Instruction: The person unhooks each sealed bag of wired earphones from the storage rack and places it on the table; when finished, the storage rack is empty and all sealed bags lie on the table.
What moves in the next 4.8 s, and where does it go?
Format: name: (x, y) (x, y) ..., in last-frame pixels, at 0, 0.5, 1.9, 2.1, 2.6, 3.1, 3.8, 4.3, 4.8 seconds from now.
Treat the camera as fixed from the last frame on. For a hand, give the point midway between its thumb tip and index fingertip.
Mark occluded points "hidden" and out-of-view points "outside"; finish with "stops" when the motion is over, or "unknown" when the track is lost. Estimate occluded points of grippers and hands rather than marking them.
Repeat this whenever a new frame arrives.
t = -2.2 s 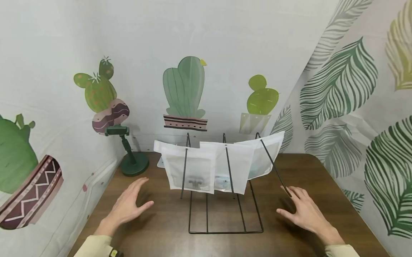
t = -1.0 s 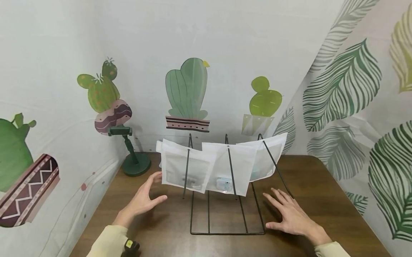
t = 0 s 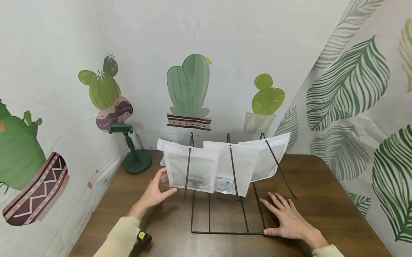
sealed bag with white earphones: (191, 168) (189, 167) (188, 170) (188, 173) (188, 176) (187, 179) (187, 184) (186, 188) (186, 191)
left hand: (175, 180) (175, 178) (175, 183) (175, 184) (174, 186) (173, 189) (173, 193) (172, 196) (172, 198)

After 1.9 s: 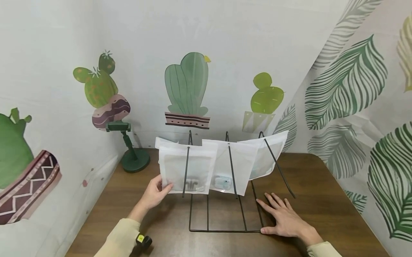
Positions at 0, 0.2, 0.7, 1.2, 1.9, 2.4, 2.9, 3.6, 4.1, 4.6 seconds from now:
sealed bag with white earphones: (187, 169) (187, 172) (186, 175) (185, 179) (185, 183) (185, 187) (184, 190) (183, 194) (183, 198) (183, 202)
left hand: (174, 182) (173, 183) (172, 185) (172, 188) (171, 192) (171, 195) (171, 197) (169, 200) (169, 204) (170, 208)

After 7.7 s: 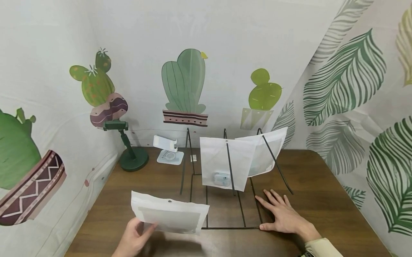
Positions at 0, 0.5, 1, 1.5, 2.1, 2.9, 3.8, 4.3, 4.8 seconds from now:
sealed bag with white earphones: (169, 214) (160, 211) (158, 203) (161, 199) (163, 196) (165, 193) (167, 195) stops
left hand: (157, 221) (148, 219) (146, 216) (147, 213) (149, 211) (149, 205) stops

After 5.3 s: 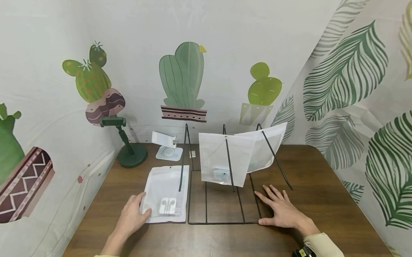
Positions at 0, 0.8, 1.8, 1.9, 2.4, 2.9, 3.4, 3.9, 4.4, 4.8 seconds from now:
left hand: (147, 202) (157, 192) (181, 184) (183, 183) (195, 178) (202, 174) (204, 169) (207, 168) (208, 170) (208, 173)

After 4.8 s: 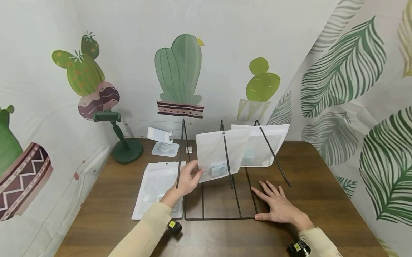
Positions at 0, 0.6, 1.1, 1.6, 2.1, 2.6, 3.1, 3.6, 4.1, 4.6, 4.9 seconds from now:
sealed bag with blue earphones: (222, 156) (223, 163) (224, 168) (223, 172) (224, 178) (224, 182) (225, 188) (226, 192) (227, 196) (228, 199) (228, 201)
left hand: (205, 169) (204, 175) (203, 179) (202, 183) (202, 189) (202, 193) (202, 198) (203, 200) (203, 203) (204, 205) (203, 207)

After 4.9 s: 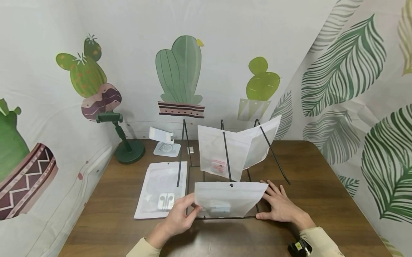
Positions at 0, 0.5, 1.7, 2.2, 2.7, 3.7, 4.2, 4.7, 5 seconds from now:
sealed bag with blue earphones: (229, 199) (228, 200) (205, 208) (182, 206) (163, 205) (123, 196) (115, 192) (110, 191) (107, 189)
left hand: (204, 206) (204, 208) (182, 219) (163, 215) (147, 214) (110, 208) (99, 204) (90, 202) (87, 199)

